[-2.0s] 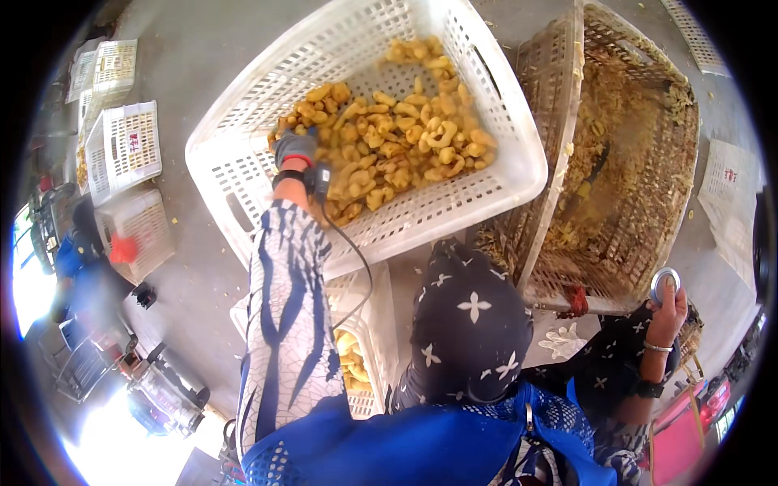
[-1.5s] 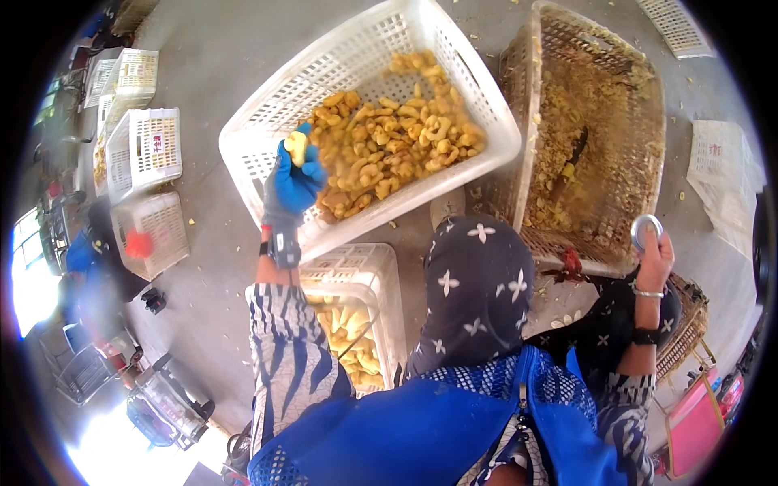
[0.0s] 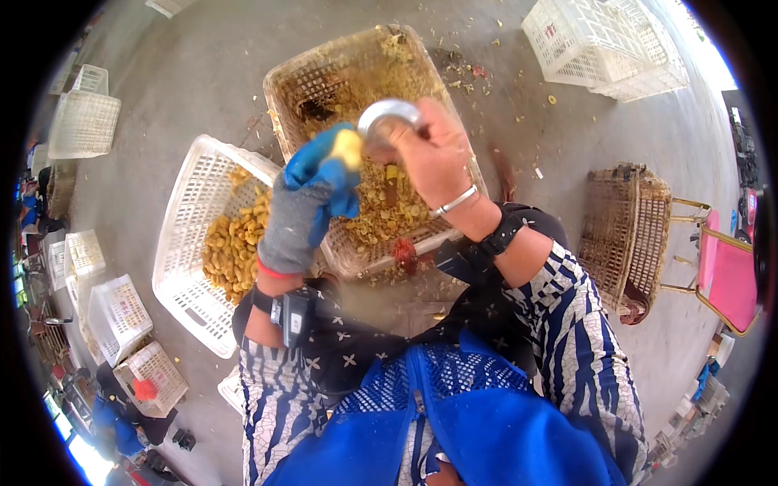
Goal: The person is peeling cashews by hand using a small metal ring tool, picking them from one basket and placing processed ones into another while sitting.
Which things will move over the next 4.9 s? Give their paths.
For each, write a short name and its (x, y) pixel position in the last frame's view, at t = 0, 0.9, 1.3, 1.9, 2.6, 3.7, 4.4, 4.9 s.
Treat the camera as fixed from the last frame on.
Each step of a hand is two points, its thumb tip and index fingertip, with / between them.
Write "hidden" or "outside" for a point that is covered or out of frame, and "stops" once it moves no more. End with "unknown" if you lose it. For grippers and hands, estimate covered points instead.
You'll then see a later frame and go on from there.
round metal ring peeler: (389, 123) (373, 157) (380, 133) (366, 134) (366, 137) (368, 120) (393, 106) (350, 143)
knobby yellow ginger-like piece: (346, 148) (342, 165) (335, 158) (337, 157) (333, 155) (333, 149) (331, 154) (324, 160)
left hand: (337, 171)/(347, 138) (334, 179)/(338, 156) (332, 174)/(328, 149) (327, 173)/(326, 150) (319, 167)/(333, 148) (314, 147)/(340, 155) (308, 160)/(330, 154) (308, 153)/(335, 164)
right hand: (382, 125)/(399, 127) (367, 163)/(358, 148) (372, 136)/(371, 122) (359, 135)/(365, 132) (354, 136)/(354, 135) (360, 124)/(361, 119) (376, 104)/(379, 106) (346, 145)/(353, 138)

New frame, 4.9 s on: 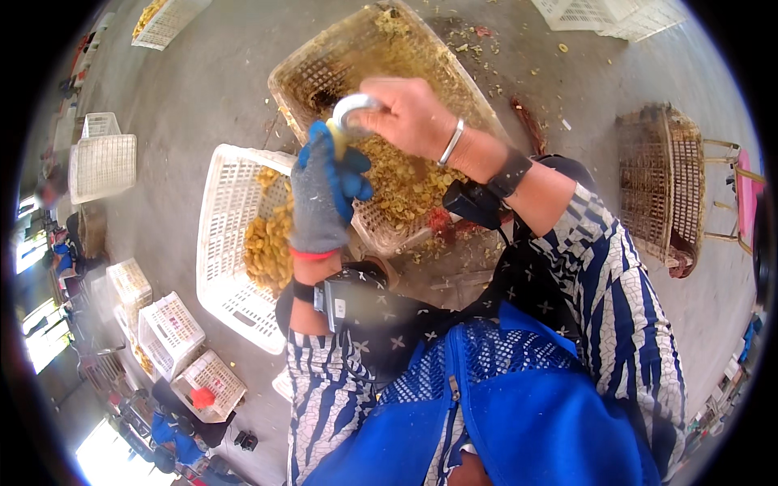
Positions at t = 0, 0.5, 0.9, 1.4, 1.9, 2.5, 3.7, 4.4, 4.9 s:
round metal ring peeler: (359, 114) (361, 109) (352, 122) (353, 127) (357, 102) (364, 100) (365, 87) (370, 96) (369, 93)
knobby yellow ginger-like piece: (337, 136) (340, 148) (343, 157) (337, 150) (335, 141) (337, 141) (330, 141) (350, 140) (341, 136)
left hand: (318, 133)/(350, 138) (319, 131)/(348, 130) (333, 137)/(350, 127) (318, 131)/(338, 139) (312, 133)/(337, 119) (313, 131)/(331, 116) (311, 129)/(336, 131) (326, 126)/(357, 130) (321, 124)/(351, 133)
right hand: (354, 117)/(361, 108) (353, 115)/(358, 111) (344, 137)/(346, 128) (341, 135)/(344, 131) (345, 102)/(341, 102) (349, 98)/(341, 99) (350, 89)/(345, 90) (358, 100)/(359, 96) (353, 96)/(351, 92)

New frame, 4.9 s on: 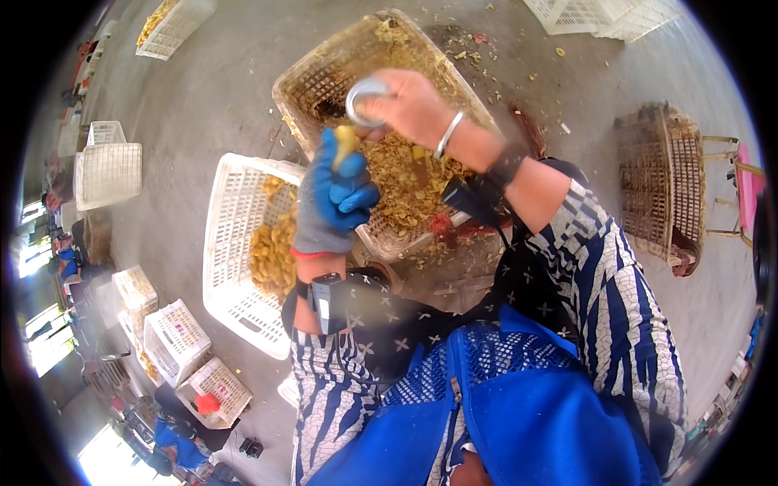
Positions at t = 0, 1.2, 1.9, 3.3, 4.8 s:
round metal ring peeler: (370, 102) (381, 107) (391, 100) (380, 121) (357, 112)
left hand: (325, 132)/(353, 140) (345, 148)/(351, 122) (358, 156)/(340, 120) (367, 161)/(336, 125) (329, 140)/(350, 133)
right hand: (355, 106)/(353, 102) (371, 110)/(363, 103) (381, 104)/(378, 95) (372, 128)/(372, 122) (358, 116)/(359, 113)

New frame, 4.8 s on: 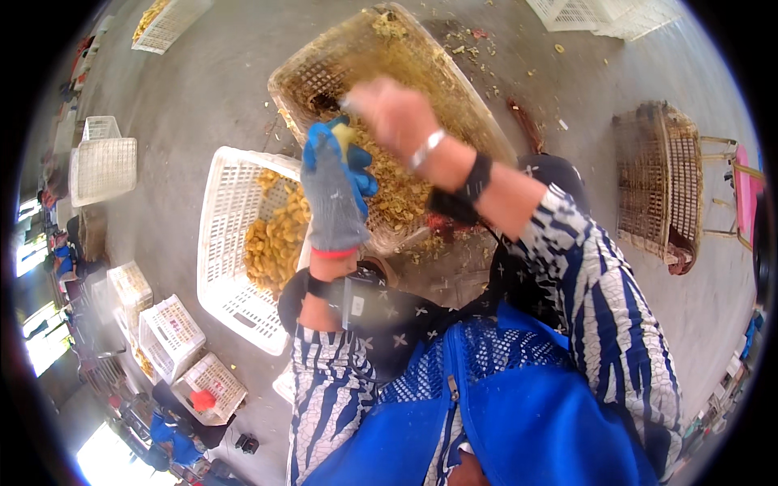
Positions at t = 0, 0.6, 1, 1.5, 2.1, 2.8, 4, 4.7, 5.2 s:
round metal ring peeler: (353, 104) (334, 127) (350, 116) (347, 104) (373, 108) (361, 132) (363, 115) (397, 85) (354, 116)
knobby yellow ginger-like piece: (343, 139) (317, 141) (327, 145) (317, 141) (348, 141) (327, 127) (335, 144) (346, 142) (338, 145)
left hand: (323, 134)/(345, 126) (293, 133)/(328, 131) (301, 140)/(333, 130) (296, 136)/(311, 116) (363, 147)/(328, 107) (346, 132)/(325, 103) (311, 131)/(348, 124) (329, 138)/(349, 125) (323, 135)/(340, 135)
right hand: (354, 109)/(355, 106) (335, 132)/(335, 119) (343, 117)/(345, 112) (338, 110)/(333, 109) (361, 109)/(355, 108) (351, 132)/(346, 125) (352, 119)/(348, 112) (383, 82)/(387, 76) (346, 117)/(343, 111)

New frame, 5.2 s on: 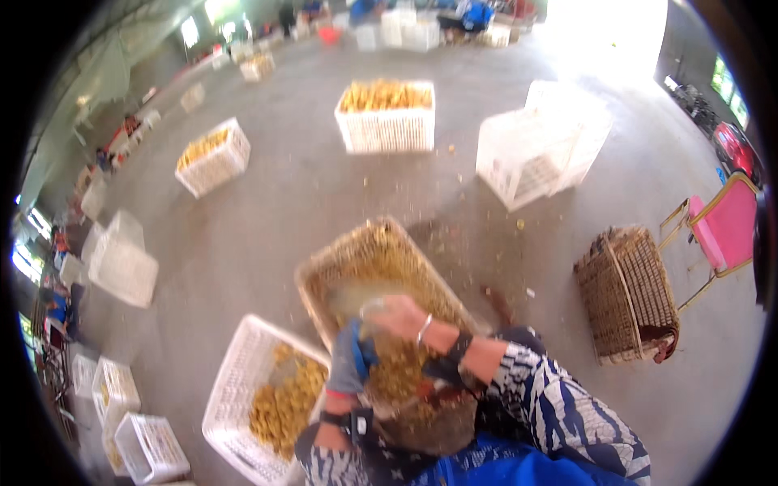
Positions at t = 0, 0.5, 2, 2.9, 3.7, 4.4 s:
round metal ring peeler: (374, 313) (380, 303) (390, 294) (403, 291) (382, 306) (381, 312)
left hand: (354, 324)/(365, 325) (360, 319)/(373, 320) (355, 326)/(378, 327) (378, 339)/(367, 326) (346, 328)/(369, 326) (340, 327)/(365, 324)
right hand: (369, 314)/(367, 310) (374, 301)/(371, 301) (383, 296)/(382, 294) (395, 293)/(398, 289) (374, 308)/(375, 307) (375, 314)/(374, 309)

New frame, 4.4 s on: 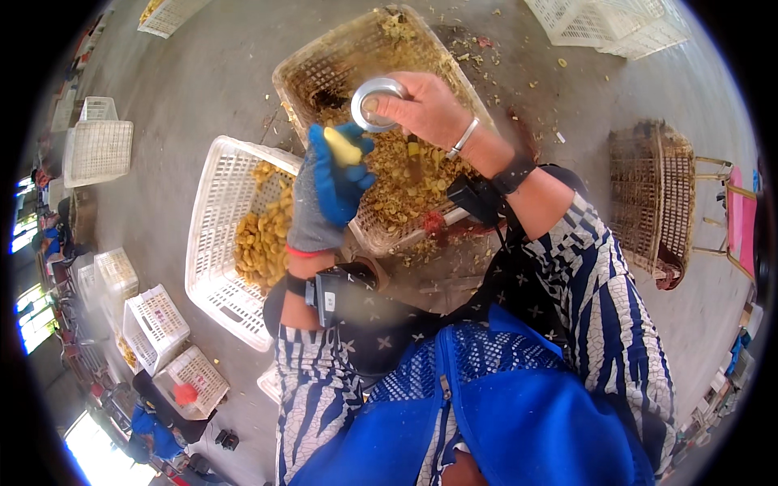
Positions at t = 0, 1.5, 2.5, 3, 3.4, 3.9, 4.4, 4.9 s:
round metal ring peeler: (378, 104) (379, 104) (439, 67) (441, 73) (446, 84) (413, 96) (325, 241) (486, 275)
knobby yellow ginger-like piece: (342, 147) (327, 150) (229, 321) hidden hidden hidden hidden hidden
curved tan ginger-like piece: hidden hidden hidden hidden hidden (249, 273) (289, 284) (403, 295)
left hand: (313, 129)/(352, 123) (307, 127)/(353, 122) (218, 321)/(218, 306) (255, 329)/(256, 326) (281, 279)/(275, 273) (255, 280)/(259, 273) (272, 303)/(285, 271) (387, 322)/(396, 277)
right hand: (369, 107)/(368, 101) (368, 103)/(365, 101) (428, 60)/(431, 64) (431, 67)/(433, 68) (437, 78)/(438, 79) (405, 92)/(405, 90) (318, 243)/(304, 232) (491, 276)/(459, 250)

